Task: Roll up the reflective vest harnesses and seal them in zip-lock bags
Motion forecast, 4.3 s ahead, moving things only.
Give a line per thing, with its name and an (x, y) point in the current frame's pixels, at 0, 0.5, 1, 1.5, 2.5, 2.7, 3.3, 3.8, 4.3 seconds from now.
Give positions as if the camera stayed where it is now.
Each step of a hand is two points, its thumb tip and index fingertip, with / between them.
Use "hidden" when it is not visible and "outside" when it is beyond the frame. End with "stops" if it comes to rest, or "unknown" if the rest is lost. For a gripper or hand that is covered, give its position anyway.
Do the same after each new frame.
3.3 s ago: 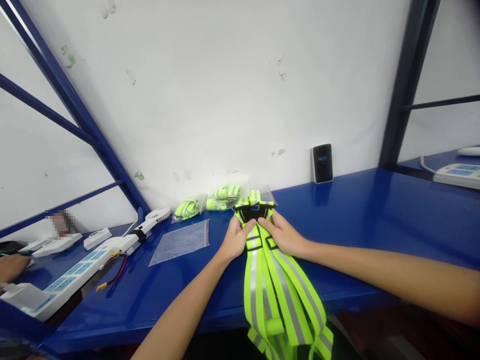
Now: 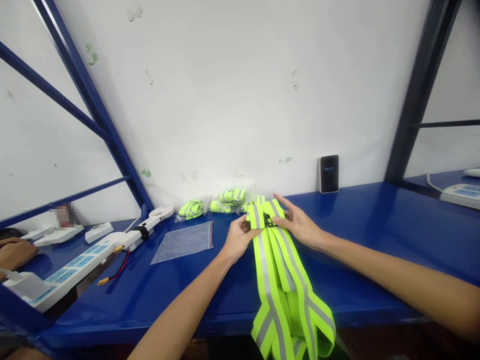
neon yellow reflective vest harness: (281, 275) (283, 277) (278, 279) (275, 282) (268, 285) (271, 283) (274, 277) (274, 276) (277, 274)
right hand: (273, 218)/(272, 196) (272, 225)/(271, 214) (271, 225)/(264, 215) (272, 228)/(264, 215) (266, 241)/(261, 215) (269, 227)/(264, 214) (270, 232)/(264, 218) (269, 231)/(266, 221) (273, 231)/(265, 217)

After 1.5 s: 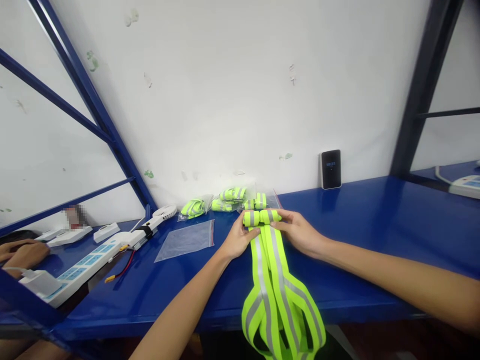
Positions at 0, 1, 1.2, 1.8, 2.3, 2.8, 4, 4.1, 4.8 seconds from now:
neon yellow reflective vest harness: (274, 278) (267, 281) (269, 278) (273, 273) (273, 272) (276, 270) (268, 241) (271, 241) (276, 252)
left hand: (263, 228)/(258, 215) (260, 231)/(258, 219) (260, 233)/(257, 216) (262, 228)/(263, 217) (262, 226)/(258, 217) (257, 224)/(258, 210) (248, 213)/(237, 199) (250, 214)/(239, 199) (255, 215)/(245, 201)
right hand: (270, 225)/(263, 212) (264, 238)/(260, 212) (267, 223)/(262, 211) (267, 229)/(262, 215) (267, 228)/(264, 217) (271, 228)/(264, 214) (269, 221)/(274, 222) (268, 224)/(272, 226) (266, 224)/(267, 219)

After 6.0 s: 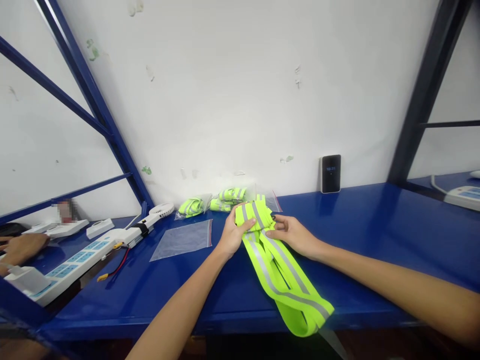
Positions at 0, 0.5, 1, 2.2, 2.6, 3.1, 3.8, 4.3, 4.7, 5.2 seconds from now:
neon yellow reflective vest harness: (273, 255) (271, 262) (270, 269) (266, 247) (268, 249) (273, 263) (263, 241) (263, 247) (270, 246) (269, 255)
left hand: (255, 220)/(247, 206) (258, 224)/(250, 207) (267, 232)/(260, 212) (262, 226)/(259, 227) (263, 230)/(253, 218) (268, 242)/(266, 231) (260, 224)/(258, 219) (259, 225)/(251, 210) (248, 215)/(256, 212) (258, 220)/(260, 218)
right hand: (265, 235)/(263, 226) (265, 232)/(260, 220) (265, 235)/(261, 223) (274, 218)/(272, 209) (273, 219)/(271, 210) (274, 227)/(267, 214) (275, 214)/(272, 208) (273, 226)/(268, 202) (275, 223)/(266, 204) (275, 233)/(259, 218)

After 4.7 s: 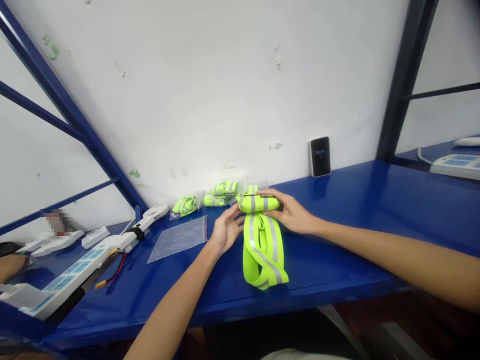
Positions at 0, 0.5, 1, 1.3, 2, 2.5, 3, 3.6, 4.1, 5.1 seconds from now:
neon yellow reflective vest harness: (262, 234) (262, 243) (261, 235) (263, 234) (259, 223) (256, 221) (256, 219) (254, 219) (256, 209) (260, 204)
left hand: (239, 207)/(247, 203) (249, 211)/(251, 208) (240, 205)/(244, 203) (243, 205)/(248, 204) (246, 212)/(237, 199) (248, 217)/(230, 195) (252, 220)/(240, 198) (252, 220)/(243, 197) (249, 216)/(250, 207) (262, 232)/(242, 194)
right hand: (265, 211)/(255, 194) (267, 221)/(249, 208) (261, 225)/(252, 195) (264, 220)/(254, 199) (263, 215)/(254, 206) (262, 224)/(253, 209) (261, 229)/(255, 222) (259, 224)/(256, 201) (262, 209)/(260, 201) (264, 208)/(263, 195)

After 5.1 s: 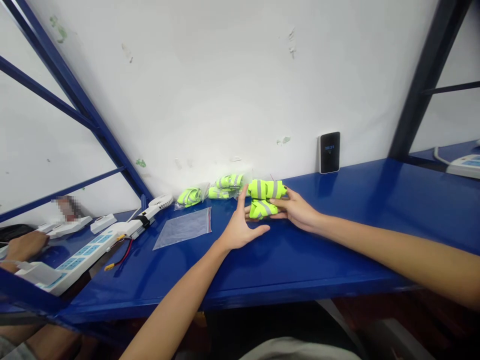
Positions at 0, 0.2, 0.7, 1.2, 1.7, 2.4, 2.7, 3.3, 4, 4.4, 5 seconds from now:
neon yellow reflective vest harness: (265, 197) (268, 201) (266, 210) (261, 210) (261, 215) (257, 215) (257, 217) (260, 217) (265, 228) (264, 218) (271, 223)
left hand: (267, 225)/(247, 187) (256, 222)/(262, 197) (262, 222)/(267, 208) (263, 226)/(260, 209) (264, 215)/(258, 194) (257, 204)/(259, 203) (253, 201)/(259, 204) (256, 211)/(255, 214) (264, 214)/(264, 206) (246, 211)/(247, 198) (200, 230)/(195, 209)
right hand: (269, 201)/(268, 189) (272, 208)/(267, 192) (275, 214)/(265, 205) (261, 216)/(261, 209) (260, 211)/(258, 206) (255, 233)/(255, 192) (255, 224)/(254, 201) (262, 228)/(254, 207) (260, 221)/(253, 214) (264, 207)/(255, 200) (267, 205)/(260, 209)

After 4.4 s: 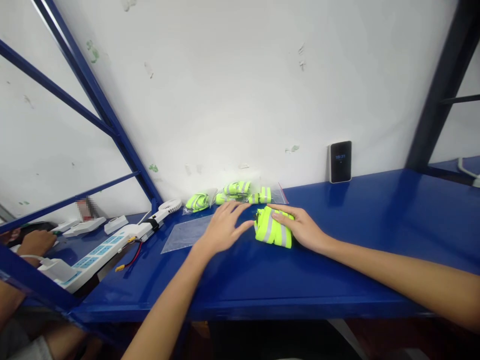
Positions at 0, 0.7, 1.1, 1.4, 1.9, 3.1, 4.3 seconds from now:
neon yellow reflective vest harness: (274, 227) (281, 232) (283, 219) (285, 214) (290, 219) (278, 211) (269, 217)
clear zip-lock bag: (189, 233) (186, 233) (236, 225) (250, 214) (258, 214) (259, 212) (263, 214)
left hand: (256, 219)/(256, 205) (209, 234)/(204, 213) (269, 245)/(263, 208) (285, 234)/(274, 205) (294, 237)/(298, 207) (281, 225)/(284, 200) (275, 225)/(283, 205)
right hand: (274, 216)/(265, 208) (277, 214)/(270, 217) (284, 203)/(279, 202) (289, 199)/(285, 199) (292, 204)/(286, 198) (291, 198)/(293, 200) (278, 212)/(283, 211)

